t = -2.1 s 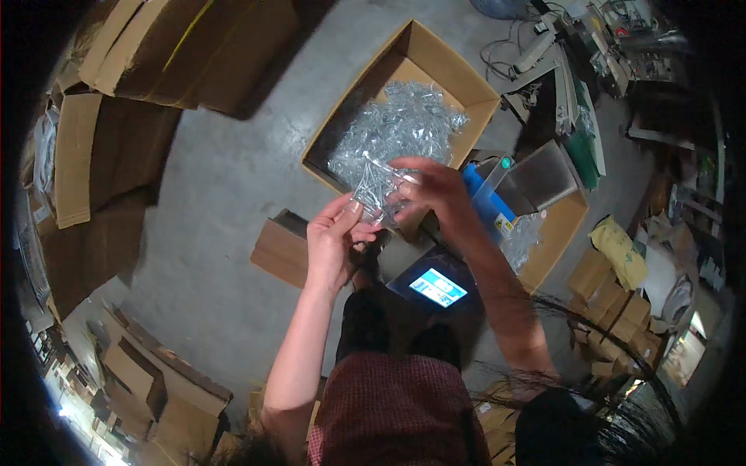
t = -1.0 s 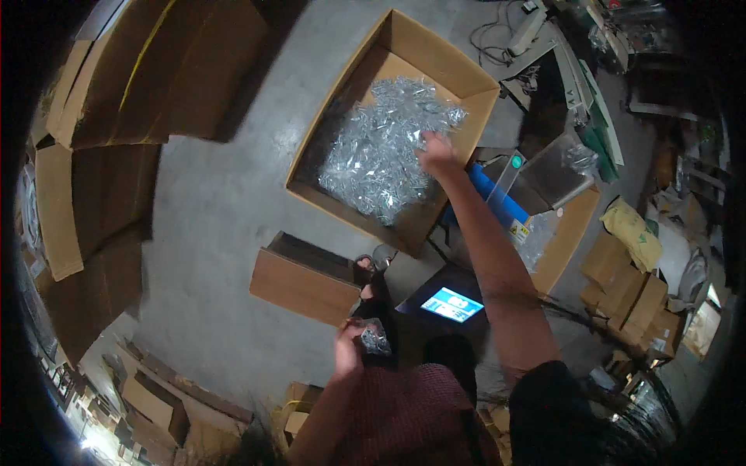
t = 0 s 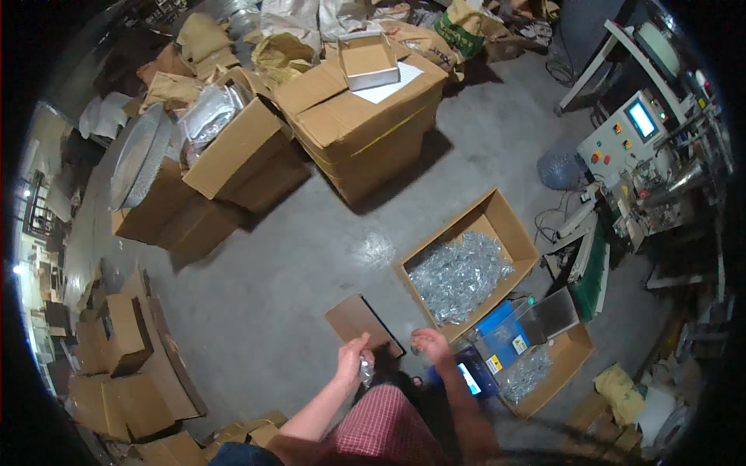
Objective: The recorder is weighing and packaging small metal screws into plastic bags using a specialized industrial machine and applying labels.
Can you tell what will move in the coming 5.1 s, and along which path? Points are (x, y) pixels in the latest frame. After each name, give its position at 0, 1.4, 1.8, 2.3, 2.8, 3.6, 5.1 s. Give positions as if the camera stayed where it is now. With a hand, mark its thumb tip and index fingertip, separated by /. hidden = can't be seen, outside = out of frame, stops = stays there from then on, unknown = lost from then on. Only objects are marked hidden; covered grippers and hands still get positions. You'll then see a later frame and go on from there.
clear plastic bag of screws: (366, 370) (293, 151) (297, 132) hidden hidden (331, 123) (326, 126)
white sticker sheet: (392, 83) (335, 121) (348, 105) (351, 104) (365, 114) (379, 110) (360, 97)
left hand: (365, 333)/(364, 348) (322, 136)/(332, 139) (328, 116)/(337, 119) (328, 110)/(334, 114) (346, 108)/(325, 110) (353, 104)/(358, 112) (326, 114)/(335, 120)
right hand: (417, 339)/(414, 334) (336, 167)/(327, 153) (340, 115)/(341, 101) (335, 111)/(342, 110) (341, 119)/(352, 117) (360, 111)/(365, 109) (336, 129)/(338, 128)

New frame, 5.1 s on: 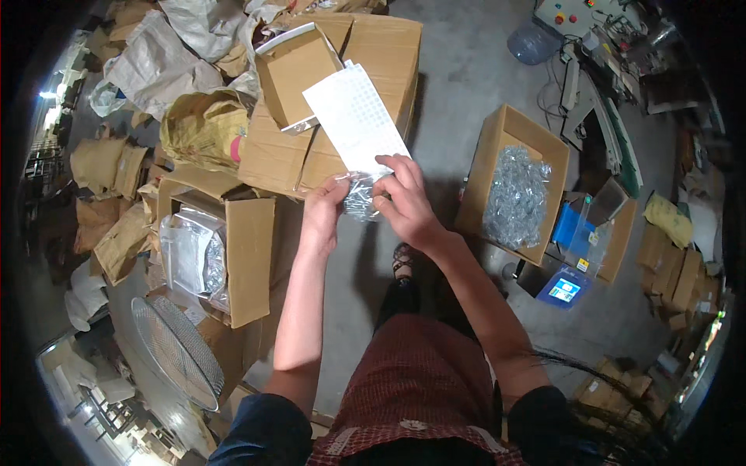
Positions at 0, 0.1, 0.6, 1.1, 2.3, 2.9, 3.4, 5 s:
clear plastic bag of screws: (360, 197) (375, 200) (434, 214) (473, 280) (510, 276) (538, 248) hidden hidden
left hand: (342, 178)/(354, 175) (362, 182)/(371, 179) (424, 200)/(430, 196) (465, 267)/(468, 266) (509, 261)/(511, 261) (538, 230)/(539, 237) (444, 273)/(450, 265) (325, 456)/(328, 451)
right hand: (383, 199)/(383, 194) (396, 196)/(394, 192) (451, 215)/(453, 209) (482, 285)/(484, 268) (498, 344)/(500, 337) (454, 394)/(459, 391) (371, 347)/(379, 350) (281, 390)/(289, 378)

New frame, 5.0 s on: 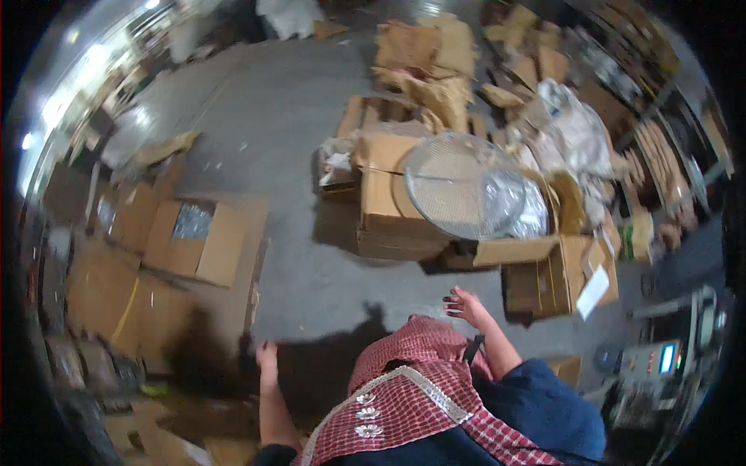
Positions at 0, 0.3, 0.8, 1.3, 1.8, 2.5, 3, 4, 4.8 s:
round metal mesh sieve: (463, 186) (463, 186) (463, 186) hidden hidden hidden hidden (469, 187) (479, 397)
flapped cardboard box of screws: (196, 239) (196, 239) (196, 239) (190, 242) (189, 237) (179, 224) (179, 234) hidden hidden
left hand: (271, 338)/(273, 338) (343, 332)/(340, 328) (267, 372)/(270, 374) (216, 242)/(214, 242) (204, 238)/(202, 241) (179, 243)/(174, 239) (214, 248)/(208, 249) (429, 205)/(426, 221) (457, 341)/(452, 342)
right hand: (455, 291)/(448, 294) (423, 268)/(422, 268) (327, 261)/(329, 264) (202, 215)/(202, 219) (170, 224)/(170, 228) (144, 215)/(143, 216) (208, 224)/(207, 230) (256, 348)/(258, 354) (430, 454)/(432, 438)

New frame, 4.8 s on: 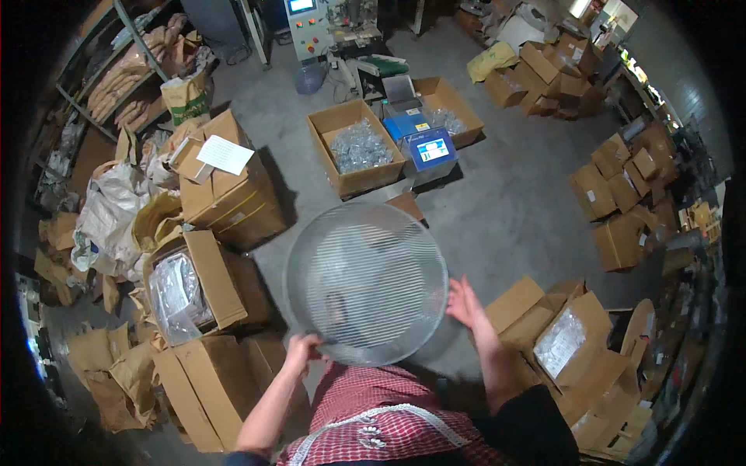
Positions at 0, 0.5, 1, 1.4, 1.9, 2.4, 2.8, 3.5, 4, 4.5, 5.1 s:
round metal mesh sieve: (366, 283) (379, 213) (381, 197) stops
clear plastic bag of screws: hidden hidden hidden hidden hidden hidden (380, 135) (352, 105) (285, 129) (243, 174) (244, 164)
left hand: (316, 339)/(321, 338) (331, 222)/(332, 228) (347, 199)/(345, 201) (376, 152)/(373, 143) (373, 145)/(370, 145) (380, 197)/(386, 190) (371, 200)/(374, 195) (341, 109)/(343, 112) (269, 120)/(270, 120) (235, 178)/(236, 176) (237, 163)/(238, 162)
right hand: (460, 277)/(441, 281) (418, 257)/(424, 257) (422, 243)/(425, 239) (413, 179)/(420, 178) (401, 168)/(402, 166) (387, 144)/(389, 137) (384, 135)/(386, 137) (357, 104)/(360, 105) (303, 128)/(304, 127) (248, 152)/(244, 145) (243, 152)/(236, 148)

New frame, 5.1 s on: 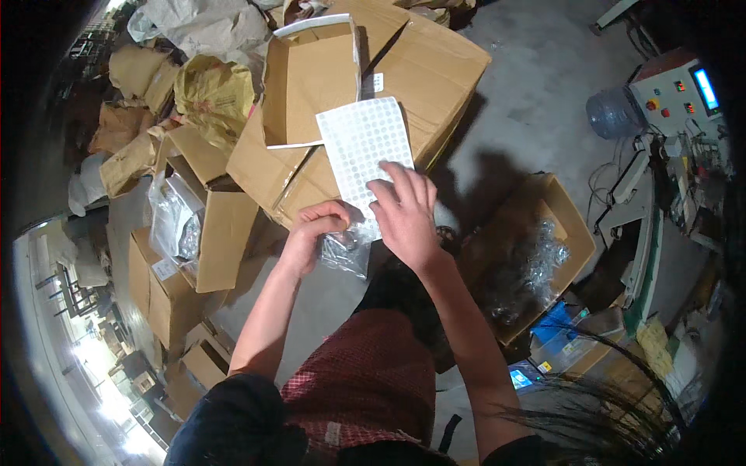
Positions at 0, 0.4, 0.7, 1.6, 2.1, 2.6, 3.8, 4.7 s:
white sticker sheet: (368, 167) (374, 175) (368, 167) (355, 167) (375, 138) (377, 139) (380, 160) (380, 160)
clear plastic bag of screws: (345, 250) (348, 238) (342, 234) (332, 223) (309, 193) (273, 185) (432, 321) hidden
left hand: (340, 225)/(347, 223) (344, 214)/(351, 214) (338, 208)/(345, 208) (328, 196)/(337, 194) (286, 201)/(290, 196) (244, 196)/(251, 192) (417, 313)/(420, 306) (472, 304)/(477, 298)
right hand: (380, 205)/(378, 185) (388, 200)/(383, 182) (387, 197)/(383, 186) (378, 204)/(368, 195) (403, 189)/(399, 182) (384, 203)/(389, 202) (447, 315)/(466, 309) (529, 292)/(533, 293)

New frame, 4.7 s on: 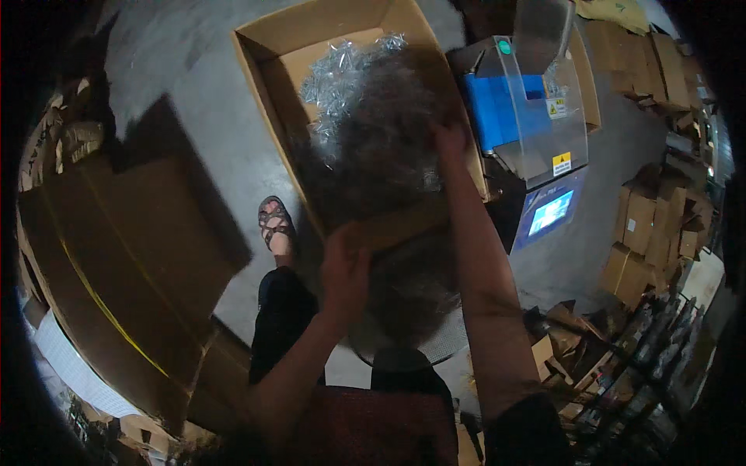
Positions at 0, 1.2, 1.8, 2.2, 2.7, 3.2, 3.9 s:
clear plastic bag of screws: hidden (449, 176) (458, 170) (414, 291) hidden hidden hidden
clear plastic bag of screws: hidden hidden hidden hidden hidden (476, 208) (585, 299)
clear plastic bag of screws: hidden hidden hidden hidden hidden (444, 205) (393, 248)
left hand: (365, 248)/(363, 233) (357, 235)/(358, 227) (382, 249)/(375, 228) (354, 273)/(354, 256) (331, 262)/(327, 250) (438, 238)/(432, 199) (389, 305)/(428, 230)
right hand: (432, 118)/(439, 112) (466, 186)/(457, 166) (504, 243)/(480, 137) (451, 297)/(429, 268) (398, 149)/(417, 126) (511, 212)/(493, 192) (656, 298)/(616, 230)

